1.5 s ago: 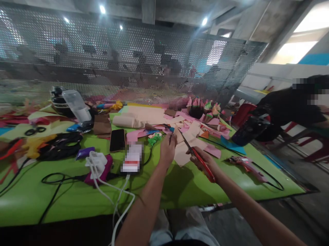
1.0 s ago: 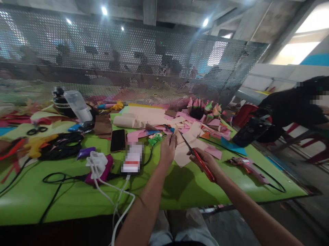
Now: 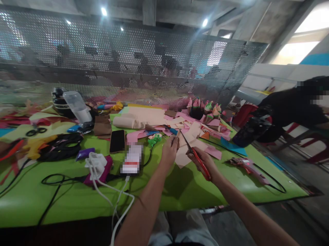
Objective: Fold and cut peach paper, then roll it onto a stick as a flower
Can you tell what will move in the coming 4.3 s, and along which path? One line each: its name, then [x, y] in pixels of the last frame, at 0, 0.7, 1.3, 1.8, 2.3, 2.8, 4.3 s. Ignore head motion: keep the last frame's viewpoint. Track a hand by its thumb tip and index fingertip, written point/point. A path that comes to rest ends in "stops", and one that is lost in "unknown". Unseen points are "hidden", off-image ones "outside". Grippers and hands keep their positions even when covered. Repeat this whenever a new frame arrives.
red and yellow scissors: [197, 158] [211, 141] [216, 141] stops
small folded peach paper cone: [179, 137] [178, 137] [181, 139] [186, 139] [187, 139] [180, 137] [161, 137]
left hand: [178, 137]/[177, 146] [176, 134]/[175, 144] [180, 138]/[180, 142] [185, 140]/[184, 146] [187, 142]/[185, 142] [180, 143]/[179, 143] [156, 141]/[157, 135]
right hand: [186, 154]/[188, 157] [207, 143]/[206, 137] [192, 136]/[188, 136] [190, 140]/[189, 139] [190, 139]/[189, 134] [193, 136]/[188, 136] [191, 138]/[189, 137]

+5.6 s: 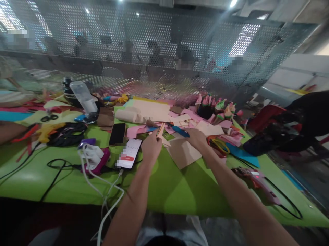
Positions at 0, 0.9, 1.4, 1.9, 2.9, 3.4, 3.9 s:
peach paper sheet: [184, 152] [181, 174] [185, 179] [178, 183] [173, 178] [174, 175] [175, 173]
left hand: [157, 139]/[158, 130] [166, 136]/[161, 129] [184, 215]/[183, 186] [176, 213]/[179, 191] [168, 188]/[167, 192] [165, 186]/[165, 189] [163, 184]/[163, 186]
right hand: [188, 134]/[184, 129] [200, 179]/[192, 180] [212, 179]/[199, 166] [214, 212]/[194, 189] [198, 181]/[193, 173] [199, 187]/[192, 178] [199, 187]/[192, 176]

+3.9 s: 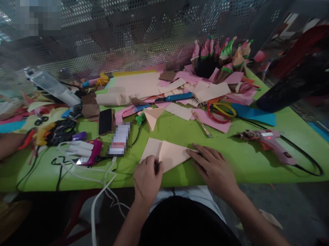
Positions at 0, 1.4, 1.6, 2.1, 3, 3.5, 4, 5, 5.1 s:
peach paper sheet: [164, 154] [164, 153] [164, 153] [163, 153] [175, 148] [180, 157] [181, 154] [180, 164] [179, 160]
left hand: [157, 163]/[157, 165] [182, 184]/[184, 161] [181, 180]/[181, 160] [177, 179]/[181, 160] [162, 193]/[166, 176] [176, 186]/[179, 176] [181, 192]/[184, 169] [169, 189]/[172, 167] [168, 191]/[172, 168]
right hand: [194, 161]/[187, 151] [196, 162]/[188, 149] [186, 177]/[177, 161] [197, 169]/[189, 153] [201, 179]/[195, 166] [191, 177]/[181, 163] [193, 183]/[187, 166] [205, 178]/[193, 172] [204, 176]/[195, 173]

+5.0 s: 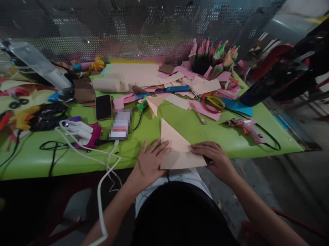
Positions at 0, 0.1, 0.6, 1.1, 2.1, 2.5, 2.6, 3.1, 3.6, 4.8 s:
peach paper sheet: [177, 149] [176, 146] [175, 140] [174, 141] [175, 140] [174, 138] [173, 139] [170, 138] [173, 140] [173, 143]
blue utility knife: [176, 89] [176, 89] [176, 89] [176, 89] [176, 89] [176, 89] [176, 89] [176, 89] [173, 87] [224, 146]
left hand: [168, 169]/[171, 149] [168, 171]/[171, 151] [166, 147]/[164, 150] [164, 147]/[161, 143] [183, 168]/[183, 150] [172, 167]/[177, 152] [169, 167]/[175, 152] [171, 150]/[172, 150] [172, 151]/[177, 134] [173, 158]/[175, 155]
right hand: [200, 157]/[190, 152] [200, 154]/[192, 153] [197, 146]/[201, 152] [194, 145]/[199, 150] [191, 162]/[184, 149] [195, 161]/[187, 151] [195, 161]/[187, 152] [211, 118]/[206, 115] [183, 92]/[179, 85] [231, 152]/[218, 142]

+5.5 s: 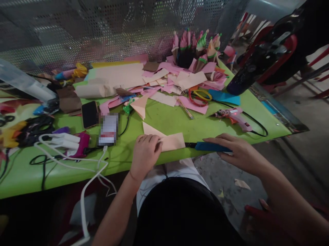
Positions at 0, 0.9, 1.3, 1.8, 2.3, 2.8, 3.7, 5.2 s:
blue utility knife: [210, 147] [209, 150] [209, 154] [199, 157] [193, 160] [191, 160] [180, 162] [174, 113]
left hand: [160, 142]/[160, 143] [177, 162]/[180, 144] [180, 164]/[181, 144] [181, 164]/[181, 144] [179, 161]/[179, 143] [170, 161]/[172, 142] [158, 150]/[166, 141] [159, 144]/[157, 131]
right hand: [221, 151]/[203, 141] [220, 154]/[203, 145] [219, 158]/[203, 148] [212, 161]/[197, 151] [205, 164]/[192, 153] [204, 164]/[191, 154] [195, 165]/[182, 155] [179, 122]/[175, 114]

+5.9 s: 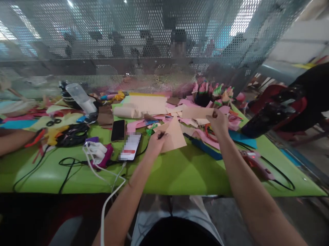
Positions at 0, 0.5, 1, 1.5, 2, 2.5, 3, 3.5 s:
peach paper sheet: [174, 136] [179, 134] [184, 130] [175, 130] [178, 163] [180, 173] [180, 166] [180, 165]
peach paper strip: [198, 113] [208, 119] stops
left hand: [168, 134]/[167, 136] [173, 132]/[173, 134] [181, 143]/[176, 123] [172, 138]/[172, 135] [171, 170]/[166, 152] [180, 213]/[179, 183] [167, 170]/[165, 170] [167, 167]/[163, 160]
right hand: [206, 114]/[207, 112] [184, 129]/[189, 133] [185, 127]/[195, 132] [189, 137]/[182, 123] [198, 172]/[180, 166] [199, 183]/[185, 179] [191, 165]/[195, 169] [192, 164]/[193, 155]

